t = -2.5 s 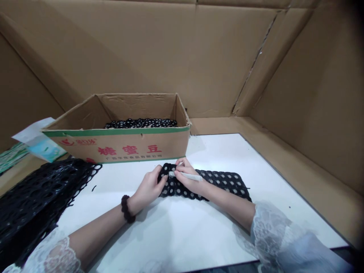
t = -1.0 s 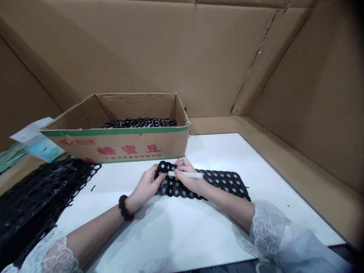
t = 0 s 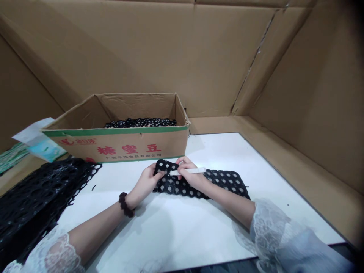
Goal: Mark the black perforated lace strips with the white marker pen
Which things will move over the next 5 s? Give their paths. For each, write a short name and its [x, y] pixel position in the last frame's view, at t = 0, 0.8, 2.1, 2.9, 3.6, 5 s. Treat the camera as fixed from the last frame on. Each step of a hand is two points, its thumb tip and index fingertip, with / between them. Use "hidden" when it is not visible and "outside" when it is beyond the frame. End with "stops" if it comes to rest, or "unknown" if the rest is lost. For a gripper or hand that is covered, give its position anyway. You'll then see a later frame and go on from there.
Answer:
white marker pen: [188, 171] [187, 172] [186, 172] [184, 174] [183, 175] [182, 181]
left hand: [164, 171]/[166, 168] [164, 171]/[165, 168] [164, 172]/[164, 170] [164, 173]/[163, 175] [166, 175]/[165, 178] [163, 182]/[164, 184]
right hand: [179, 168]/[180, 178] [178, 170]/[179, 180] [178, 169]/[178, 181] [177, 169]/[177, 181] [175, 169]/[176, 183] [171, 176]/[173, 183]

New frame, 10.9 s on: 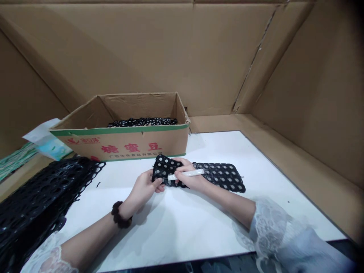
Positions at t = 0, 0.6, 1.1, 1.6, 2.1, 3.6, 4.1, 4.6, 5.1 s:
black perforated strip: [198, 174] [198, 175] [198, 175] [197, 175] [198, 174] [195, 181] [192, 182] stops
right hand: [175, 173]/[175, 182] [176, 173]/[175, 182] [175, 173]/[174, 182] [177, 172]/[175, 181] [177, 168]/[178, 179] [172, 173]/[175, 179] [175, 168]/[177, 176] [171, 173]/[176, 180] [176, 168]/[180, 178]

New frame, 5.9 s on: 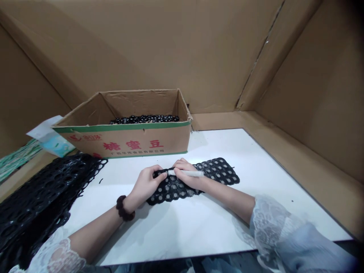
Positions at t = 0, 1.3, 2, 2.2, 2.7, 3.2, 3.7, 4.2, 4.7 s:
left hand: [166, 172]/[164, 176] [165, 172]/[163, 176] [163, 171]/[162, 175] [164, 172]/[163, 176] [164, 169]/[162, 174] [161, 167]/[160, 168] [165, 173]/[167, 171] [163, 174]/[164, 176] [164, 171]/[164, 173]
right hand: [176, 169]/[179, 177] [174, 166]/[178, 177] [175, 163]/[178, 176] [174, 164]/[177, 177] [176, 162]/[178, 176] [177, 163]/[180, 175] [179, 162]/[181, 175] [173, 170]/[174, 176] [177, 163]/[180, 175]

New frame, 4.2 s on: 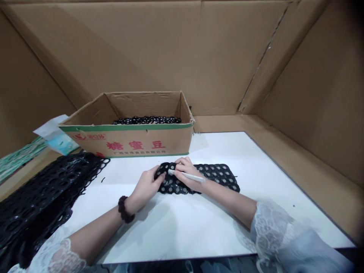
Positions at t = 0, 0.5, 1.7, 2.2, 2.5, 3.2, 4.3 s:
white marker pen: [187, 176] [188, 170] [187, 171] [186, 172] [186, 171] [189, 167] [187, 174]
right hand: [175, 171]/[176, 177] [178, 164]/[181, 177] [177, 166]/[181, 180] [176, 166]/[179, 179] [176, 165]/[178, 178] [178, 165]/[179, 178] [174, 167]/[177, 180]

